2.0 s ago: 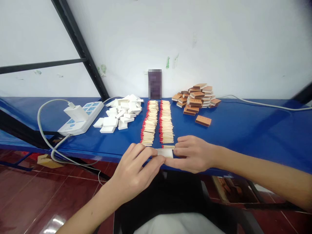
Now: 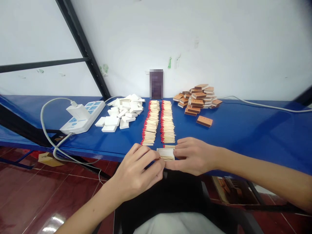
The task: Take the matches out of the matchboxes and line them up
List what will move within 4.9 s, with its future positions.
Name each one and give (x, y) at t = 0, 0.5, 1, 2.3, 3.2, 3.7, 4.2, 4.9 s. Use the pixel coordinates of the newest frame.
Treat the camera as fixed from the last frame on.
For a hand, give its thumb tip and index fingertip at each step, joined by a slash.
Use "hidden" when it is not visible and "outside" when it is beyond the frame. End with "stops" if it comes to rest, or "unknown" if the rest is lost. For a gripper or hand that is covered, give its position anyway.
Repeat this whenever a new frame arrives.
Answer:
white matchbox tray: (166, 154) (166, 154) (166, 155) (165, 162) stops
left hand: (160, 163)/(163, 165) (152, 153)/(153, 155) (161, 161)/(161, 145) (161, 169)/(160, 156) (161, 167)/(160, 154) stops
right hand: (175, 165)/(165, 166) (177, 163)/(163, 163) (176, 141)/(185, 147) (175, 148)/(170, 147) (176, 148)/(170, 147) (176, 150)/(170, 148) (176, 146)/(171, 147) (174, 144)/(171, 147)

